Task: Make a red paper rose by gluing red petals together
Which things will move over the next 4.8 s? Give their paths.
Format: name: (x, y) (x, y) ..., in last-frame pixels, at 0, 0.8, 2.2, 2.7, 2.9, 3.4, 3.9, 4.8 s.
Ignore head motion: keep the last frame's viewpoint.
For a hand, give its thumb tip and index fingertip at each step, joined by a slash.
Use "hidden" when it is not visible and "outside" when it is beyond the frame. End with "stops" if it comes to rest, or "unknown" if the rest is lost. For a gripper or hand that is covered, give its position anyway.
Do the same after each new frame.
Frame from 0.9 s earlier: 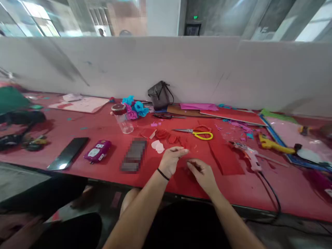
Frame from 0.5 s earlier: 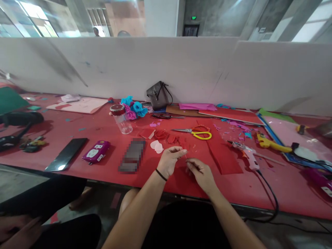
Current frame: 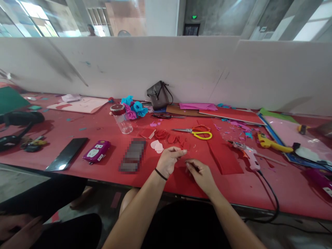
red paper rose bud on a thin stem: (185, 156) (187, 154) (186, 156) (177, 149) (177, 147) (179, 148) (180, 146) (183, 145)
red paper petal: hidden hidden hidden hidden hidden (189, 145) (198, 142) (186, 145)
left hand: (187, 151)/(180, 153) (189, 152)/(186, 152) (188, 152)/(182, 153) (181, 144)/(175, 147) (180, 145)/(176, 148) (182, 151)/(182, 147) (184, 148)/(184, 148) (186, 146)/(181, 144)
right hand: (187, 164)/(184, 164) (188, 162)/(185, 164) (186, 164)/(184, 165) (193, 158)/(190, 161) (190, 147)/(191, 147) (190, 144)/(191, 144) (199, 140)/(197, 140) (186, 145)/(186, 145)

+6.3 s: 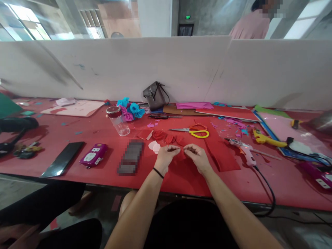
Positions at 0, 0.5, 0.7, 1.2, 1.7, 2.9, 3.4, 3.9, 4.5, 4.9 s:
pink hot glue gun: (245, 149) (245, 149) (245, 149) (245, 149) hidden (196, 159) (196, 158) (197, 157) (200, 156) (196, 160)
red paper rose bud on a thin stem: (181, 148) (179, 148) (179, 148) (178, 150) (176, 153) stops
red paper petal: (182, 151) (181, 151) (181, 151) (181, 153) (179, 156) stops
left hand: (183, 150)/(180, 149) (180, 149)/(178, 148) (180, 149)/(179, 147) (179, 152)/(179, 152) (176, 155)/(177, 155) (176, 155)/(177, 157) (176, 159)/(177, 156) stops
right hand: (184, 151)/(185, 150) (182, 153)/(181, 150) (182, 152)/(182, 149) (233, 147)/(234, 146) unknown

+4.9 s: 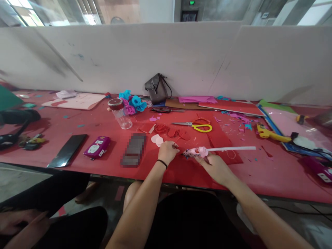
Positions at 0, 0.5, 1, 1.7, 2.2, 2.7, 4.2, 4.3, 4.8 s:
pink hot glue gun: (200, 152) (200, 153) (205, 151) (250, 138) (249, 143) stops
red paper rose bud on a thin stem: (178, 148) (179, 148) (178, 148) (179, 144) (179, 139) (180, 138) (186, 137) stops
red paper petal: (181, 151) (181, 151) (181, 151) (181, 146) (182, 141) (184, 140) (190, 136) stops
left hand: (178, 151)/(178, 150) (178, 151)/(178, 150) (178, 151)/(178, 150) (178, 147)/(179, 147) (180, 144)/(179, 136) (180, 142)/(181, 136) (186, 139)/(185, 137) stops
right hand: (195, 156)/(194, 160) (195, 157)/(199, 165) (199, 156)/(202, 164) (245, 130)/(245, 139) (230, 141)/(229, 136) (193, 137)/(191, 139) (192, 135)/(193, 135) stops

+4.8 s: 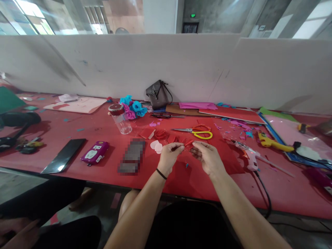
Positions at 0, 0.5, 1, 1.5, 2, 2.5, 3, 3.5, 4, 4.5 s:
red paper rose bud on a thin stem: (185, 145) (185, 146) (186, 149) (188, 149) (185, 152) (184, 152) (185, 154) stops
left hand: (184, 147)/(185, 146) (184, 147)/(185, 146) (187, 147)/(187, 151) (188, 149)/(186, 151) (186, 148)/(183, 147) (185, 148)/(183, 148) (186, 150)/(184, 149) (186, 150)/(183, 150) (186, 151)/(182, 152) (186, 151)/(179, 151)
right hand: (191, 143)/(193, 143) (190, 145)/(191, 143) (190, 145)/(190, 146) (190, 148)/(191, 147) (185, 161)/(185, 163) (184, 161)/(182, 162) (185, 161)/(182, 163) (185, 162)/(183, 167) (186, 161)/(184, 167) (184, 162)/(184, 169)

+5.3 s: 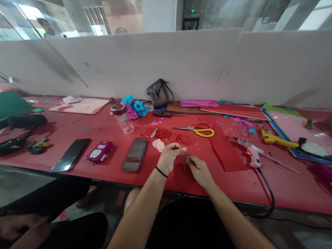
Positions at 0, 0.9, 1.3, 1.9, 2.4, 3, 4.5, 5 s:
red paper rose bud on a thin stem: (186, 153) (187, 151) (183, 149) (183, 151) (178, 148) (176, 147) (182, 148) (174, 145)
left hand: (189, 149)/(181, 150) (188, 148)/(186, 148) (183, 146)/(177, 147) (179, 146)/(179, 148) (180, 148)/(180, 147) (179, 148)/(180, 147) (187, 150)/(186, 151) (175, 146)/(173, 143)
right hand: (186, 159)/(183, 163) (187, 156)/(183, 158) (185, 155)/(185, 162) (186, 154)/(184, 157) (199, 156)/(200, 145) (199, 148)/(196, 147) (186, 147)/(185, 148) (182, 143)/(179, 141)

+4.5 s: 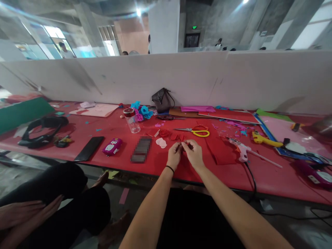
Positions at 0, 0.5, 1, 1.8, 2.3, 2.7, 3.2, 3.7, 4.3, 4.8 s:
pink hot glue gun: (242, 149) (242, 149) (242, 149) (242, 149) (242, 149) (242, 149) (242, 149) (242, 147) (232, 151) (216, 158)
red paper rose bud on a thin stem: (181, 144) (174, 142) (168, 142) (172, 137) (179, 141) (187, 147) (187, 147) (187, 151) (184, 152) (186, 153)
red paper petal: hidden hidden hidden (177, 133) (194, 143) (191, 149) (190, 148) (190, 153) (187, 155) (190, 157)
left hand: (184, 145)/(184, 146) (175, 142)/(173, 140) (170, 142)/(169, 142) (174, 137)/(172, 137) (181, 142)/(179, 142) (190, 149)/(187, 149) (189, 148)/(186, 149) (191, 151)/(188, 153) (185, 154)/(186, 152) (185, 155)/(187, 152)
right hand: (183, 143)/(183, 143) (181, 141)/(179, 139) (175, 140)/(174, 142) (176, 132)/(176, 132) (192, 141)/(192, 142) (192, 147)/(189, 148) (191, 149)/(190, 146) (236, 149)/(239, 151) (223, 158)/(223, 159) (211, 164)/(215, 173)

